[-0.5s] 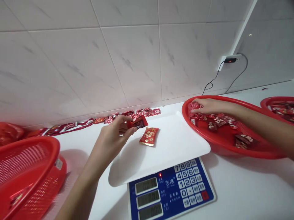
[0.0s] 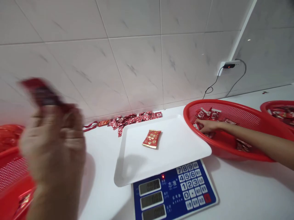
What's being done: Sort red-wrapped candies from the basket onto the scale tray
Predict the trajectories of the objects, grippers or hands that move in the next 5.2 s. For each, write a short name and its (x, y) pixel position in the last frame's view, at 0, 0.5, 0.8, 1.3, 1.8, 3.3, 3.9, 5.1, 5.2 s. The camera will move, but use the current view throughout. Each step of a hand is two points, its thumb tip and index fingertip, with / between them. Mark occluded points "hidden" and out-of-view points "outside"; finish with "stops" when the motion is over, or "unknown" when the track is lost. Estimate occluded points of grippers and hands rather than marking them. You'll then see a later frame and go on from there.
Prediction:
small red and black candy: (125, 119) (99, 108) (162, 131) hidden hidden hidden hidden hidden hidden
dark red candy with white flower label: hidden hidden (185, 117) (158, 129) (159, 124) (163, 124) (162, 129) (174, 138) (174, 138)
red candy with round white seal: hidden hidden (189, 102) (172, 111) (172, 119) hidden (167, 117) (162, 133) (161, 130)
large maroon candy packet: hidden hidden (192, 115) (172, 124) (181, 127) (191, 142) stops

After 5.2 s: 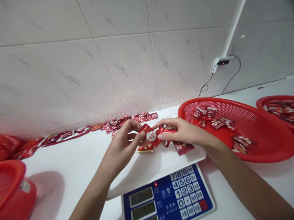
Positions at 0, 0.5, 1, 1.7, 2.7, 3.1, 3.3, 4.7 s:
red candy with round white seal: (151, 136) (154, 142) (147, 131) (151, 133) (142, 127) (147, 133) hidden hidden
red candy with white rectangular label: hidden hidden hidden hidden (172, 130) (161, 133) (154, 135) (152, 129)
left hand: (148, 130)/(142, 131) (155, 134)/(149, 141) (143, 130)/(143, 132) (154, 136)/(149, 140) (140, 130)/(136, 133) (141, 142)/(146, 141) (153, 136)/(155, 144) (132, 128)/(142, 120)
right hand: (155, 139)/(151, 132) (152, 146)/(160, 144) (157, 124)/(155, 127) (151, 134)/(157, 136) (163, 128)/(157, 121) (153, 134)/(153, 129) (151, 143)/(157, 126) (155, 133)/(149, 127)

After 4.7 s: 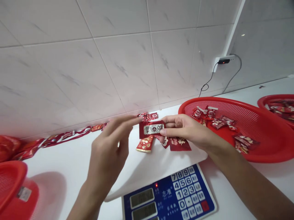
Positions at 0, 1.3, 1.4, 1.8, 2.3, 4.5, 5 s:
large maroon candy packet: (180, 144) (152, 135) (152, 136) (152, 136) (148, 136) (146, 157) (146, 157)
red candy with white rectangular label: (152, 129) hidden hidden hidden hidden (147, 149) (147, 149)
left hand: (132, 129)/(142, 120) (152, 138)/(146, 148) (153, 138)/(150, 144) (150, 139)/(149, 144) (131, 126)/(141, 122) (137, 134)/(136, 138) (138, 135)/(137, 138)
right hand: (155, 133)/(149, 127) (148, 131)/(158, 144) (149, 130)/(158, 144) (149, 130)/(155, 143) (153, 135)/(152, 127) unknown

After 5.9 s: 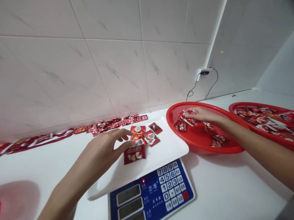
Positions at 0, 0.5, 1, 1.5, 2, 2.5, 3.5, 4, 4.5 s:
large maroon candy packet: (135, 154) (135, 154) (135, 156) (134, 158) (128, 136) (139, 137) (208, 113) (197, 99) hidden
red candy with white rectangular label: (138, 143) (138, 143) (138, 143) (138, 143) (138, 143) (138, 143) (110, 128) (113, 122) (158, 127)
red candy with white ring pattern: (189, 116) (188, 119) (148, 139) (151, 145) stops
left hand: (133, 139)/(132, 139) (132, 136)/(131, 136) (133, 156)/(132, 157) (132, 156)/(126, 158) (128, 139)/(113, 140) (137, 140)/(125, 141) (113, 137)/(108, 132) (114, 130)/(111, 123) (149, 138)/(150, 122)
right hand: (181, 117)/(187, 118) (184, 122)/(183, 122) (142, 133)/(143, 124) (169, 112)/(167, 102) (169, 113)/(166, 105) (147, 138)/(146, 129) (211, 113)/(211, 111) (192, 99)/(192, 93) (158, 128)/(153, 122)

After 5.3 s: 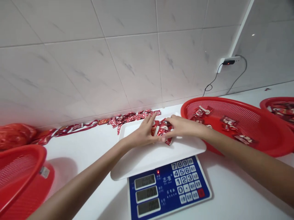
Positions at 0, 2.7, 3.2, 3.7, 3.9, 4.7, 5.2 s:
maroon candy with white flower label: hidden hidden hidden (207, 97) (160, 121) (159, 125) (157, 119)
small bright red candy: hidden hidden hidden hidden (179, 109) (179, 115) (177, 113)
left hand: (167, 142)/(160, 113) (153, 130)/(159, 128) unknown
right hand: (159, 140)/(164, 130) (217, 146)/(202, 131) unknown

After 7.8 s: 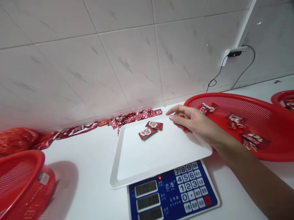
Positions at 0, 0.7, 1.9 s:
small bright red candy: hidden (171, 117) (162, 129)
right hand: (167, 116)/(166, 116) (168, 122)/(164, 111) (163, 133)/(160, 122)

